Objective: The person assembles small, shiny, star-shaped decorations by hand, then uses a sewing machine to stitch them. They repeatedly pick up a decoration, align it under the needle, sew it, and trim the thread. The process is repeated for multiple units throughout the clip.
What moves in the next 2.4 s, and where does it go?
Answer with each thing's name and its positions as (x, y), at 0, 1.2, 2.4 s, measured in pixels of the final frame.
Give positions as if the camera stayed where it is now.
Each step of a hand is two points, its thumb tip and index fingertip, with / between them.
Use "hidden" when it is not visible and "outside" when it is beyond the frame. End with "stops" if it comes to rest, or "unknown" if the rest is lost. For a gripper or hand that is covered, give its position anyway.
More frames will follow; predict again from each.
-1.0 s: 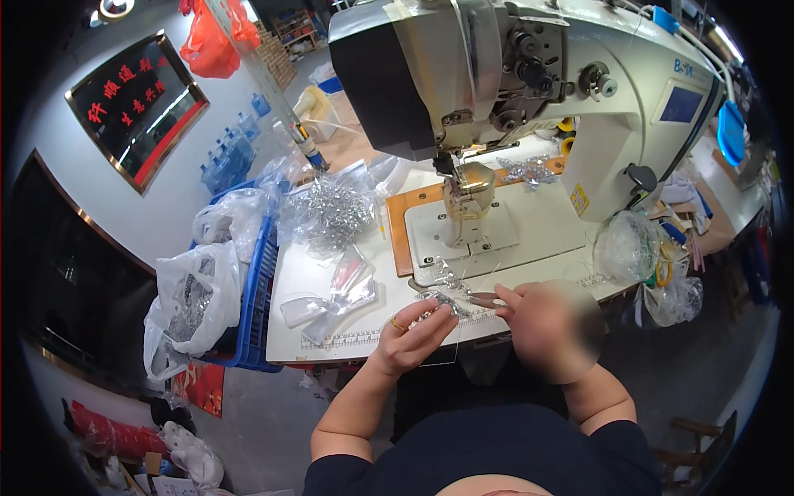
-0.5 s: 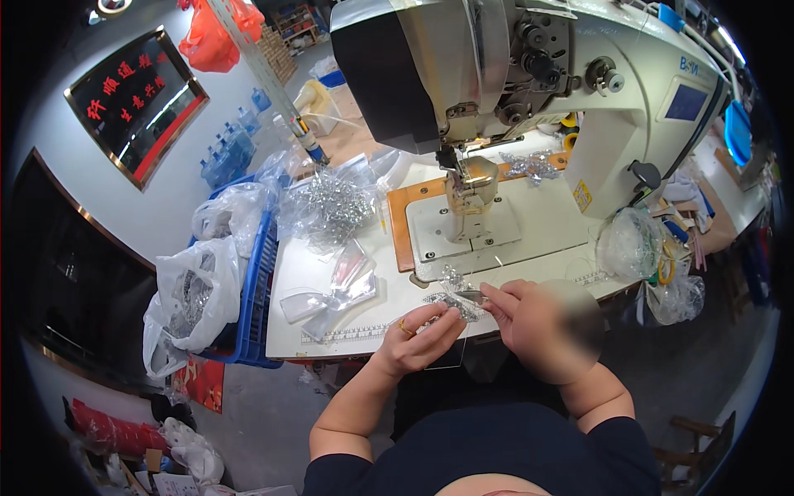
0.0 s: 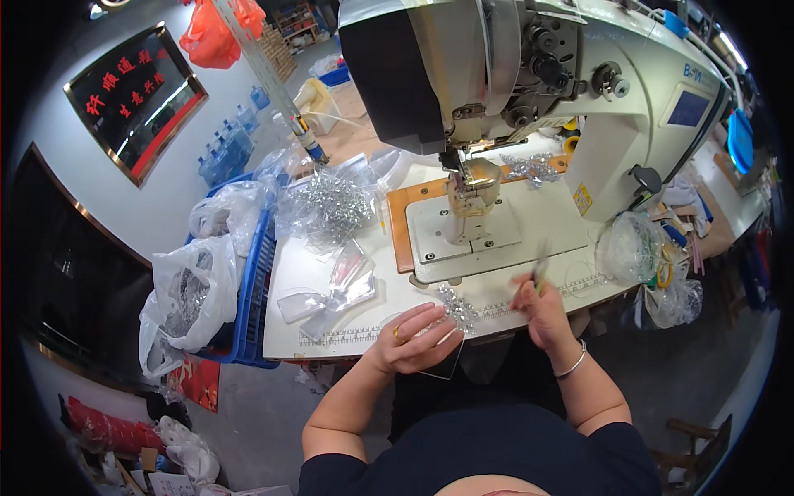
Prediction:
silver rhinestone decoration on clear plastic: (454, 310) (457, 286) (445, 284)
thread snips: (540, 268) (511, 293) (513, 279)
left hand: (448, 332)/(457, 333) (451, 300)/(431, 274) (420, 301)/(414, 272)
right hand: (522, 284)/(512, 290) (478, 295)/(477, 273) (485, 284)/(478, 256)

